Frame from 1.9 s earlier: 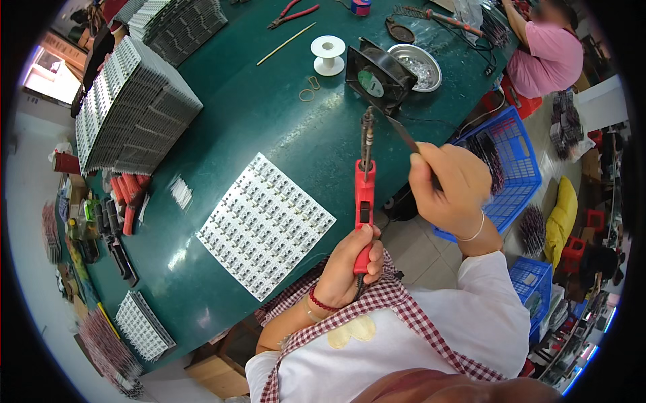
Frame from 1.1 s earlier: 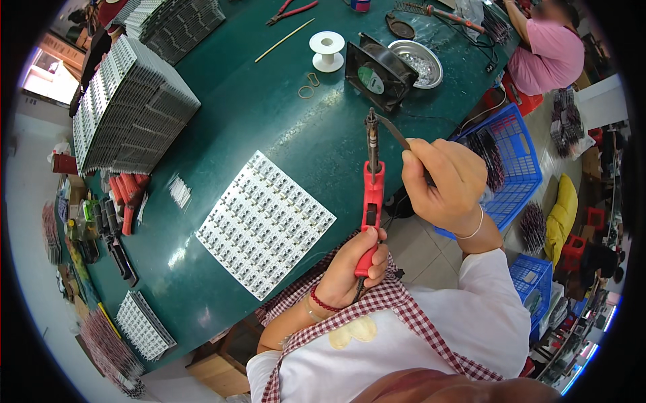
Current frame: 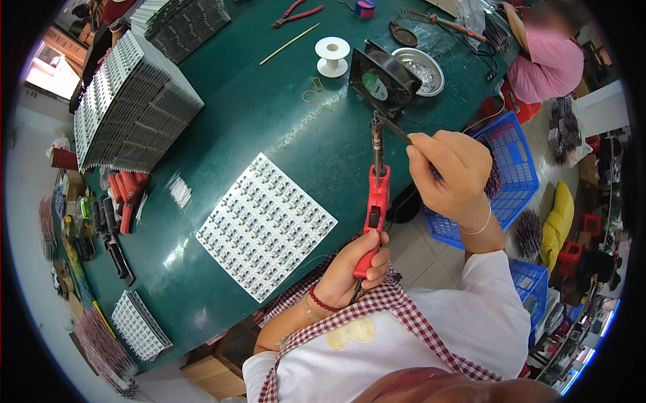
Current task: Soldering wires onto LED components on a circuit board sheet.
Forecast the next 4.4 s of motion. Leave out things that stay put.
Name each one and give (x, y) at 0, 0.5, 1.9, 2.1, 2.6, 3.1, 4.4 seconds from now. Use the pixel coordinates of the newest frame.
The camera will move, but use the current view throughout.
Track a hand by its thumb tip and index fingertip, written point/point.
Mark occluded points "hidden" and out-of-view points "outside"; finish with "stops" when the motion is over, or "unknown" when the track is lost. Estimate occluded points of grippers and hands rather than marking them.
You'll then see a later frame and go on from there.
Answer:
red soldering gun: (378, 190) hidden (353, 168) (336, 164) (371, 138) (451, 129) (504, 248)
flat metal blade: (398, 132) (409, 122) (368, 29) (337, 31) hidden hidden hidden
right hand: (416, 147)/(416, 137) (424, 140)/(427, 129) (382, 34)/(379, 30) (350, 30)/(345, 27) (473, 129)/(463, 93) (484, 206)/(470, 198) (490, 280)/(488, 242)

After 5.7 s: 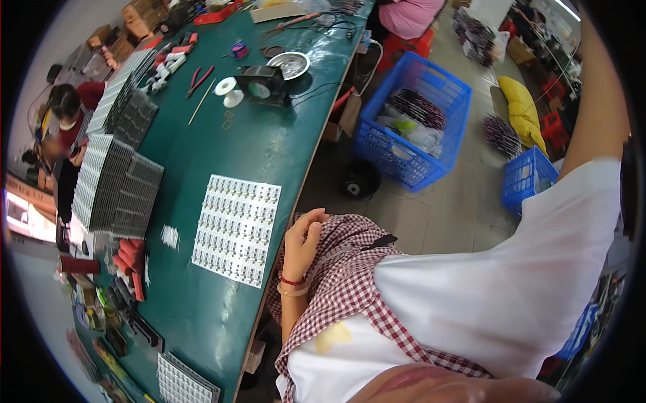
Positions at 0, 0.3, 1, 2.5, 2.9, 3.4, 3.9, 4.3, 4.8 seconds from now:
red soldering gun: hidden hidden (340, 74) (243, 195) (263, 199) (290, 149) (261, 186) (255, 212) (264, 216)
small bunch of short white wires: hidden hidden (176, 230) (260, 247) (274, 250) (271, 269) (256, 250) (260, 247) (261, 246)
white LED circuit board sheet: (235, 229) (235, 229) (235, 229) (235, 229) (235, 229) (238, 226) (240, 209) stops
left hand: (317, 224)/(321, 212) (297, 266)/(295, 255) (183, 235)/(175, 232) (258, 255)/(256, 251) (270, 260)/(268, 254) (266, 275)/(261, 272) (255, 258)/(255, 252) (259, 253)/(261, 250) (261, 255)/(259, 251)

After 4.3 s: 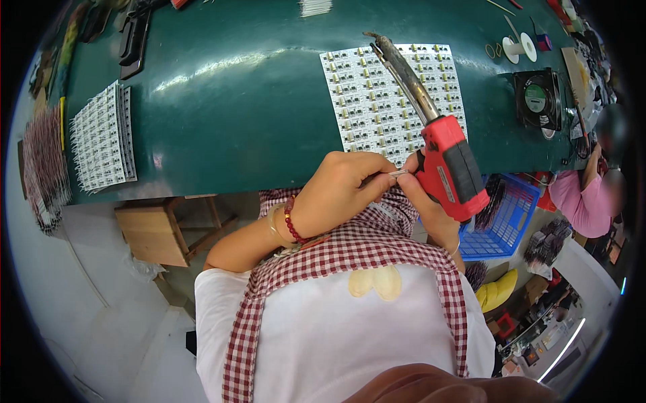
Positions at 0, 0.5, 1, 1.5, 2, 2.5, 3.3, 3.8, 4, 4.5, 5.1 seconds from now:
red soldering gun: (447, 161) (435, 163) (381, 155) (360, 135) (407, 136) (442, 143) (456, 210) (427, 234) (437, 227) (461, 181) (486, 160)
small bunch of short white wires: (398, 173) (392, 166) hidden hidden hidden hidden hidden hidden hidden hidden (296, 70)
left hand: (390, 175)/(391, 172) (382, 172)/(385, 165) (352, 167)/(351, 165) (337, 152)/(338, 146) (367, 139)/(364, 131) (391, 176)/(382, 165) (385, 197)/(382, 180) (390, 209)/(379, 199) (393, 208)/(380, 198) (392, 185)/(383, 175) (286, 73)/(286, 68)
right hand: (401, 173)/(412, 165) (396, 177)/(411, 156) (378, 186)/(393, 145) (365, 168)/(377, 134) (391, 165)/(412, 136) (397, 176)/(399, 157) (392, 235)/(406, 202) (388, 245)/(433, 227) (391, 240)/(443, 222) (413, 200)/(439, 180) (466, 171)/(450, 163)

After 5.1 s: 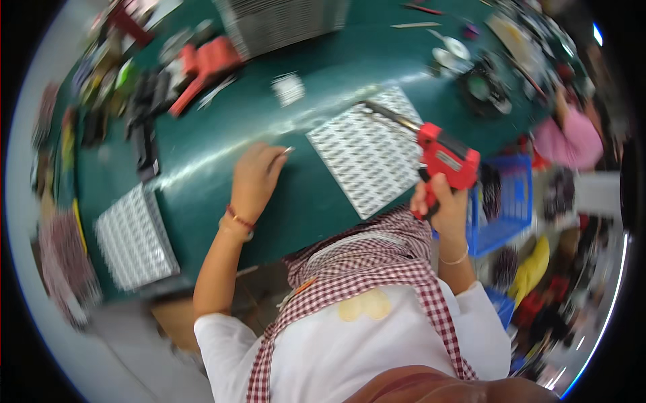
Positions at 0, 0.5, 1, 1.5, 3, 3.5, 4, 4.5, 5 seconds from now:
red soldering gun: (444, 156) (393, 150) (391, 164) (393, 157) (390, 163) (392, 163) (397, 150) (395, 163) (400, 164)
small bunch of short white wires: (288, 150) (304, 143) (309, 143) stops
left hand: (281, 155)/(280, 151) (291, 152)/(298, 142) (296, 154)/(305, 141) stops
right hand: (433, 171)/(421, 172) (385, 170)/(385, 187) (377, 190)/(382, 184) (383, 178)/(383, 185) (380, 183)/(382, 199) (376, 189)/(382, 187) (388, 171)/(386, 189) (385, 184)/(387, 194) (386, 187)/(388, 197)

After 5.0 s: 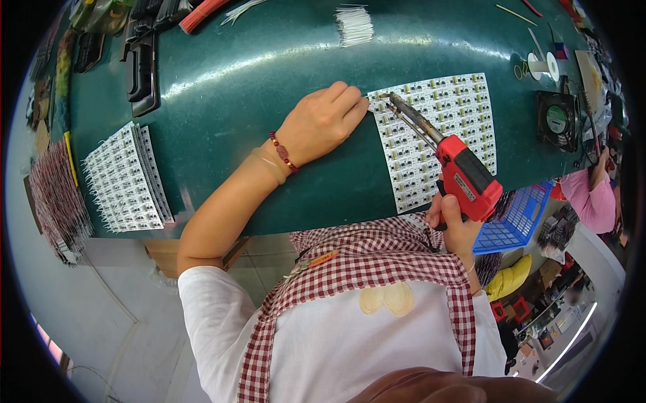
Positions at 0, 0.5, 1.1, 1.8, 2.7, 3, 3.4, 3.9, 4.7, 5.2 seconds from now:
red soldering gun: (465, 174) (458, 181) (457, 182) (456, 187) (459, 195) (455, 196) (454, 196) (465, 200) (456, 196) (458, 197)
small bunch of short white wires: (368, 105) (370, 112) (370, 113) (372, 117) (375, 122) stops
left hand: (350, 115)/(364, 102) (349, 120)/(363, 107) (353, 122)/(365, 109) (354, 123)/(367, 112) (354, 129)/(370, 118) (357, 130)/(372, 118) (357, 131)/(372, 118) (358, 132)/(371, 119) (356, 130)/(369, 121) (357, 125)/(366, 120)
right hand: (441, 193)/(437, 203) (438, 199)/(434, 203) (433, 204)/(433, 206) (433, 205)/(431, 218) (438, 213)/(434, 217) (431, 214)/(430, 221) (434, 214)/(430, 218) (444, 221)/(441, 194) (428, 217)/(430, 218) (441, 214)/(432, 221)

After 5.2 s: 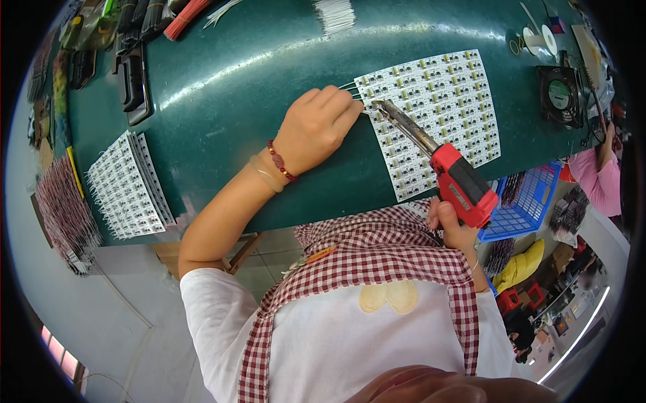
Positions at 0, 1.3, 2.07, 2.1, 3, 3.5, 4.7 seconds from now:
small bunch of short white wires: (364, 110) (366, 112) (367, 112) (367, 112) (350, 110) (370, 119) (366, 125)
left hand: (348, 113)/(356, 107) (349, 122)/(360, 108) (349, 123)/(360, 108) (349, 123)/(360, 108) (332, 122)/(342, 107) (350, 132)/(364, 116) (347, 128)/(361, 116)
right hand: (443, 200)/(435, 208) (438, 204)/(430, 199) (428, 205)/(430, 206) (429, 205)/(430, 206) (446, 206)/(444, 178) (436, 206)/(436, 207) (444, 214)/(443, 186)

